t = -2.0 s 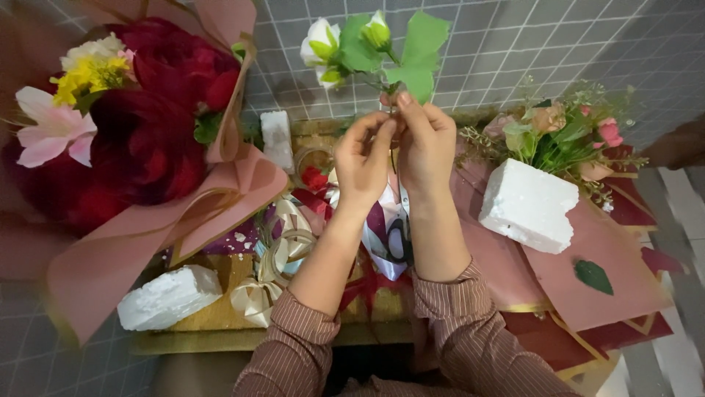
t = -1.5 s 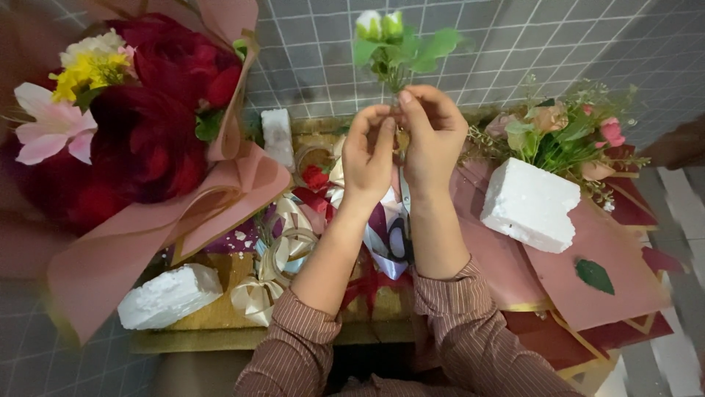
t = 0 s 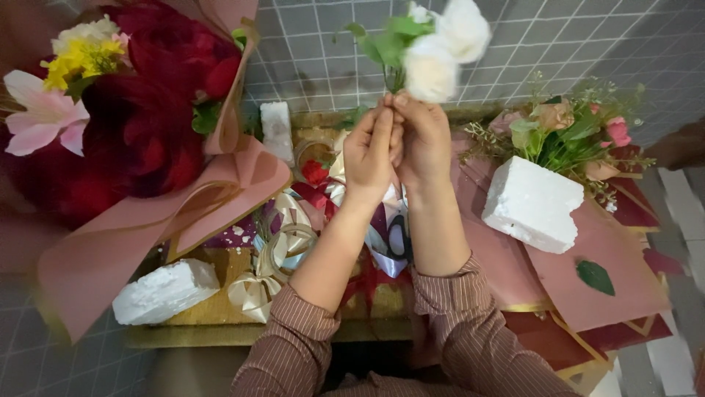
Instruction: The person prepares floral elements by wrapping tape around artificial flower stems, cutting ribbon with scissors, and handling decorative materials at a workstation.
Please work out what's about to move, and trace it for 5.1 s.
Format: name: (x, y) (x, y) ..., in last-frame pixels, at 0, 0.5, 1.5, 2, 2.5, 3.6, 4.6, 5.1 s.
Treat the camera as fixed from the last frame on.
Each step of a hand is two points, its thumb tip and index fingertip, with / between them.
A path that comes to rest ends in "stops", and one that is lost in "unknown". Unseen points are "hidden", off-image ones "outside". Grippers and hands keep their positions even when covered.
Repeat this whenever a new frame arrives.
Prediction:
white artificial rose sprig: (416, 57) (445, 73) (382, 54) (372, 55) (374, 52) (388, 65) (403, 71) (419, 70)
left hand: (383, 111)/(398, 119) (399, 116)/(394, 111) (384, 118)/(389, 116) (377, 126)/(378, 120) (380, 125)/(376, 120) (385, 133)/(379, 127) (380, 127)/(381, 121) (383, 130)/(390, 127)
right hand: (400, 95)/(395, 110) (407, 97)/(410, 102) (393, 96)/(391, 99) (386, 102)/(391, 103) (384, 97)/(388, 95) (391, 105)/(414, 86) (391, 106)/(402, 98) (398, 107)/(408, 102)

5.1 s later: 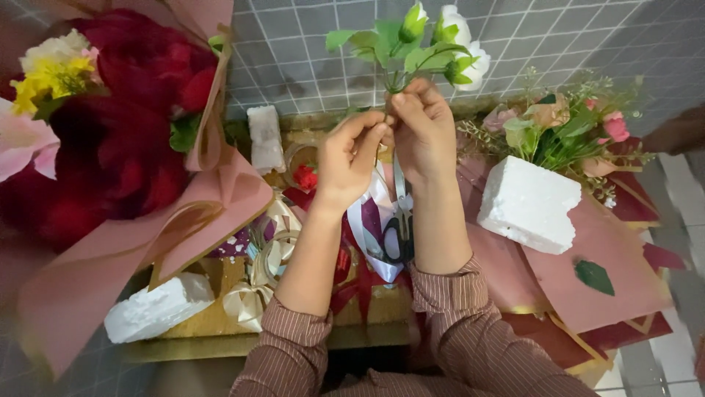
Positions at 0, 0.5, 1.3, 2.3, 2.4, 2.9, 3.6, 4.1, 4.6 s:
white artificial rose sprig: (416, 57) (418, 55) (408, 80) (383, 87) (378, 101) (377, 120) (371, 122) (374, 120) (386, 121)
left hand: (381, 122)/(388, 118) (385, 126)/(395, 126) (390, 146)/(400, 149) (369, 163)/(374, 156) (390, 160)/(388, 155) (399, 164)/(398, 161) (389, 165)/(389, 162) (388, 162)/(390, 161) (381, 162)/(389, 160)
right hand: (396, 97)/(406, 91) (397, 99)/(408, 91) (395, 118)/(393, 134) (394, 123)/(417, 125) (393, 140)/(412, 139) (401, 148)/(411, 149) (394, 154)/(393, 149) (391, 151)/(390, 152) (386, 153)/(384, 159)

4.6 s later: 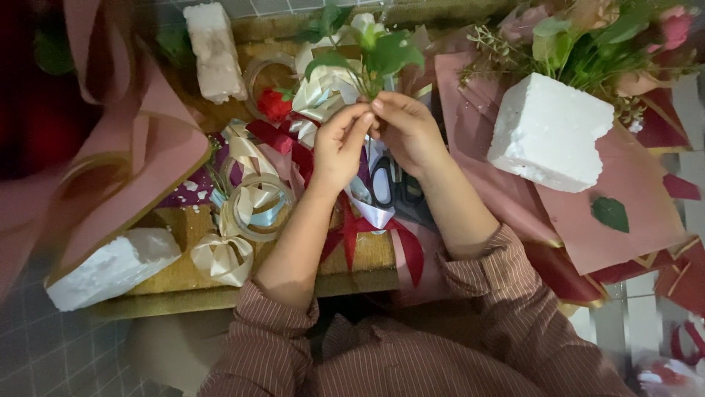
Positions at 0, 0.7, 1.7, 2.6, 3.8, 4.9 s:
white artificial rose sprig: (372, 60) (389, 65) (409, 70) (393, 57) (370, 119) (378, 104)
left hand: (367, 114)/(377, 111) (383, 124)/(390, 125) (389, 124)/(399, 129) (370, 115)/(369, 104) (352, 130)/(359, 112) (343, 111)/(344, 111)
right hand: (374, 102)/(371, 109) (378, 102)/(382, 117) (383, 104)/(395, 112) (375, 97)/(370, 97) (365, 130)/(362, 110) (371, 139)/(382, 105)

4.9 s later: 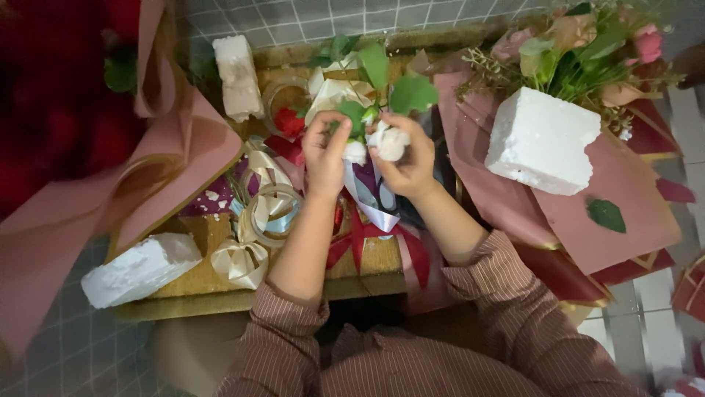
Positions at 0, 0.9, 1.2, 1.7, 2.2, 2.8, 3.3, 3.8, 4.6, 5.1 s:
white artificial rose sprig: (379, 115) (400, 138) (405, 127) (379, 117) (354, 112) (381, 111) (383, 97) (392, 117) (396, 126) (382, 107)
left hand: (347, 122)/(348, 122) (385, 144)/(385, 135) (391, 145)/(387, 115) (368, 132)/(356, 95) (363, 128)/(337, 87) (376, 129)/(361, 97) (367, 124)/(364, 121) (367, 124)/(364, 121) (375, 130)/(370, 126) (358, 118)/(350, 112)
right hand: (374, 147)/(382, 115) (465, 100)/(435, 126) (471, 101)/(442, 111) (444, 111)/(434, 81) (365, 148)/(366, 131) (386, 143)/(394, 122) (414, 113)/(417, 91) (419, 120)/(428, 113) (442, 110)/(430, 138) (474, 114)/(444, 95)

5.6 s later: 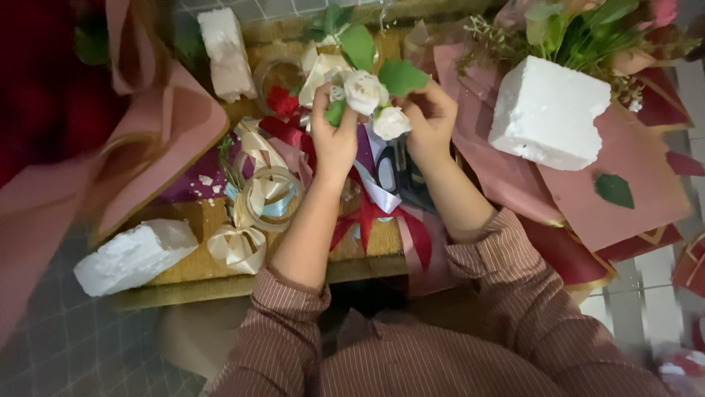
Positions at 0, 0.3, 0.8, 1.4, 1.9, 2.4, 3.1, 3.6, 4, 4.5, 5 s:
white artificial rose sprig: (372, 90) (377, 98) (377, 86) (370, 91) (377, 97) (380, 100) (384, 109) (389, 99) (394, 95) (395, 99) (395, 106)
left hand: (354, 99)/(345, 86) (359, 103)/(352, 93) (366, 112)/(361, 104) (364, 97)/(357, 85) (361, 98)/(350, 92) (356, 96)/(349, 89) (358, 108)/(354, 83) (349, 95)/(346, 91) (362, 101)/(352, 90) (358, 111)/(342, 87) (342, 119)/(341, 105)
right hand: (401, 102)/(402, 100) (396, 105)/(390, 122) (366, 123)/(386, 68) (360, 130)/(385, 59) (370, 121)/(399, 76) (373, 102)/(389, 78) (377, 103)/(377, 107) (386, 85)/(382, 87) (392, 88)/(393, 62) (394, 93)/(392, 84) (386, 104)/(391, 104)

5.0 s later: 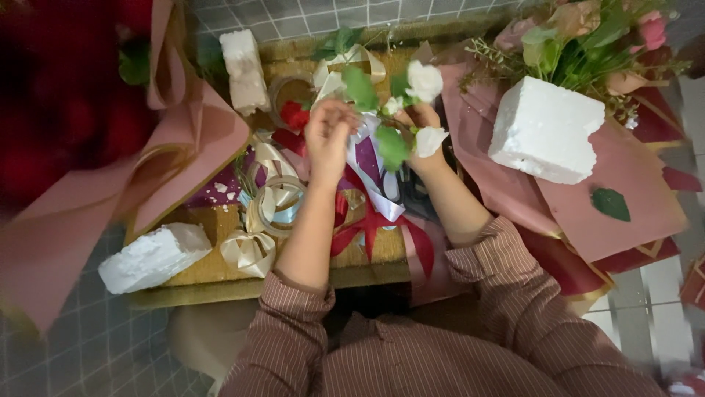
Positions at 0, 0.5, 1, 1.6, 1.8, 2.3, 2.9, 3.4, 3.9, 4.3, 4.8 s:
white artificial rose sprig: (399, 110) (392, 121) (382, 131) (383, 128) (381, 124) (374, 117) (369, 115) (371, 119) (381, 129) (385, 131) (389, 124)
left hand: (348, 121)/(347, 107) (362, 132)/(365, 125) (359, 137)/(358, 138) (369, 135)/(370, 137) (368, 133)/(370, 134) (373, 133)/(373, 135) (375, 129)/(376, 129) (375, 130)/(378, 133) (372, 138)/(375, 136) (374, 138)/(375, 136) (360, 137)/(344, 117)
right hand: (390, 108)/(396, 108) (386, 123)/(397, 110) (379, 127)/(392, 119) (377, 141)/(390, 120) (396, 136)/(391, 121) (377, 122)/(379, 116) (377, 124)/(379, 113) (378, 130)/(381, 115) (387, 133)/(393, 125) (391, 138)/(396, 126) (395, 130)/(400, 119)

